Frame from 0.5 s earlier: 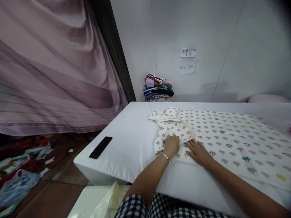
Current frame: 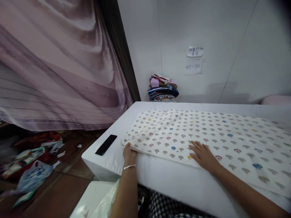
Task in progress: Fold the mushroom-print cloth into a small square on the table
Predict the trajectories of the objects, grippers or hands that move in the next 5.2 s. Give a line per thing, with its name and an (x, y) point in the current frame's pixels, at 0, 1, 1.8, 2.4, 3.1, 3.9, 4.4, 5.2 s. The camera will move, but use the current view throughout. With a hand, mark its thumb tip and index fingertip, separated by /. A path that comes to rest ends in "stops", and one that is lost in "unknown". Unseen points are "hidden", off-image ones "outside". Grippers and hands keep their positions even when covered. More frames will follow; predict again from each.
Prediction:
white mushroom-print cloth: (196, 134) (222, 139) (239, 146) (243, 144) (244, 143) (239, 143) (233, 141) (248, 140)
left hand: (130, 139)/(129, 135) (200, 150)/(205, 147) (189, 140)/(189, 139) (202, 145)/(204, 146) (201, 146)/(206, 142) (208, 156)/(210, 148) (180, 155)/(187, 151) (192, 153)/(199, 150)
right hand: (191, 154)/(188, 146) (195, 155)/(191, 153) (203, 146)/(199, 147) (206, 145)/(206, 146) (208, 146)/(207, 147) (209, 145)/(208, 146) (207, 145)/(206, 143) outside

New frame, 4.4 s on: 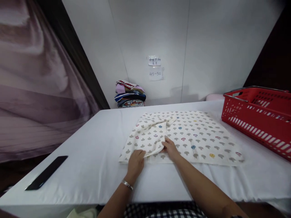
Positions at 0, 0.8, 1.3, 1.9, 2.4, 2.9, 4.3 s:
white mushroom-print cloth: (178, 134) (184, 132) (182, 134) (188, 135) (188, 136) (187, 135) (183, 124)
left hand: (140, 159)/(147, 153) (149, 154)/(156, 149) (150, 155)/(155, 152) (154, 157)/(158, 156) (152, 158)/(154, 158) (150, 156)/(155, 155) (148, 110)/(147, 110)
right hand: (161, 142)/(161, 141) (223, 116)/(223, 115) (221, 127)/(223, 126) (239, 149)/(243, 150) (237, 153)/(243, 156) (236, 154)/(243, 157) unknown

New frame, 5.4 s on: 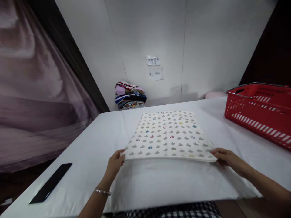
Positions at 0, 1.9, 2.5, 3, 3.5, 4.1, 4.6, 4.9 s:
white mushroom-print cloth: (169, 134) (168, 137) (168, 136) (171, 137) (170, 139) (171, 140) (171, 138) (170, 137)
left hand: (126, 154)/(126, 151) (152, 141)/(150, 136) (152, 141)/(151, 137) (151, 141)/(150, 137) (150, 142)/(149, 137) (150, 143)/(149, 137) stops
right hand: (212, 152)/(211, 153) (175, 126)/(178, 124) (176, 127)/(179, 123) (193, 109)/(198, 105) (193, 113)/(194, 108) (166, 114)/(167, 116) (163, 112)/(164, 113) (159, 113)/(159, 114)

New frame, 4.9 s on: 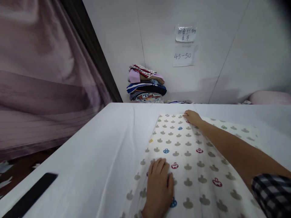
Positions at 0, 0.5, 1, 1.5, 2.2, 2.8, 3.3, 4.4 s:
white mushroom-print cloth: (203, 162) (198, 162) (196, 159) (196, 159) (203, 163) (211, 173) (211, 173) (226, 190)
left hand: (168, 174)/(171, 166) (168, 172)/(169, 163) (167, 171)/(167, 162) (165, 171)/(167, 162) (168, 171)/(169, 163) (168, 172)/(171, 166) (165, 173)/(167, 171) outside
right hand: (184, 115)/(184, 117) (212, 120)/(212, 120) (224, 120)/(223, 121) (252, 126)/(250, 128) (251, 127)/(252, 126) (268, 186)/(261, 172) outside outside

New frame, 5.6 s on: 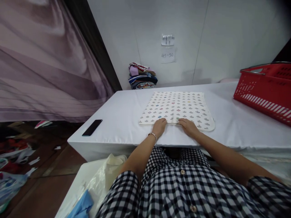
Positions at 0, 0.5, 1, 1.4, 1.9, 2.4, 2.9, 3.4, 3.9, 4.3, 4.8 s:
left hand: (165, 124)/(167, 124) (168, 124)/(168, 125) (167, 123)/(167, 124) (169, 124)/(169, 123) (168, 124)/(168, 124) (168, 122)/(169, 122) (171, 124)/(171, 125) stops

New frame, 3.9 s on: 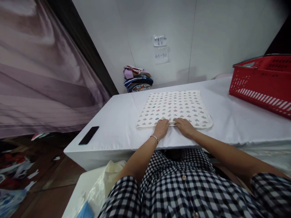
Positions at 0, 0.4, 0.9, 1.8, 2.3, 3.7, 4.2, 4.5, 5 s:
white mushroom-print cloth: (175, 109) (175, 109) (172, 109) (169, 110) (167, 110) (171, 117) (175, 109) (176, 110) (173, 107)
right hand: (177, 126)/(175, 126) (177, 127)/(176, 128) (178, 127)/(174, 125) (204, 112)/(206, 114) (205, 109)/(205, 110) (196, 95)/(199, 93) (206, 115)/(210, 111) (207, 118)/(213, 112) (178, 128)/(176, 125)

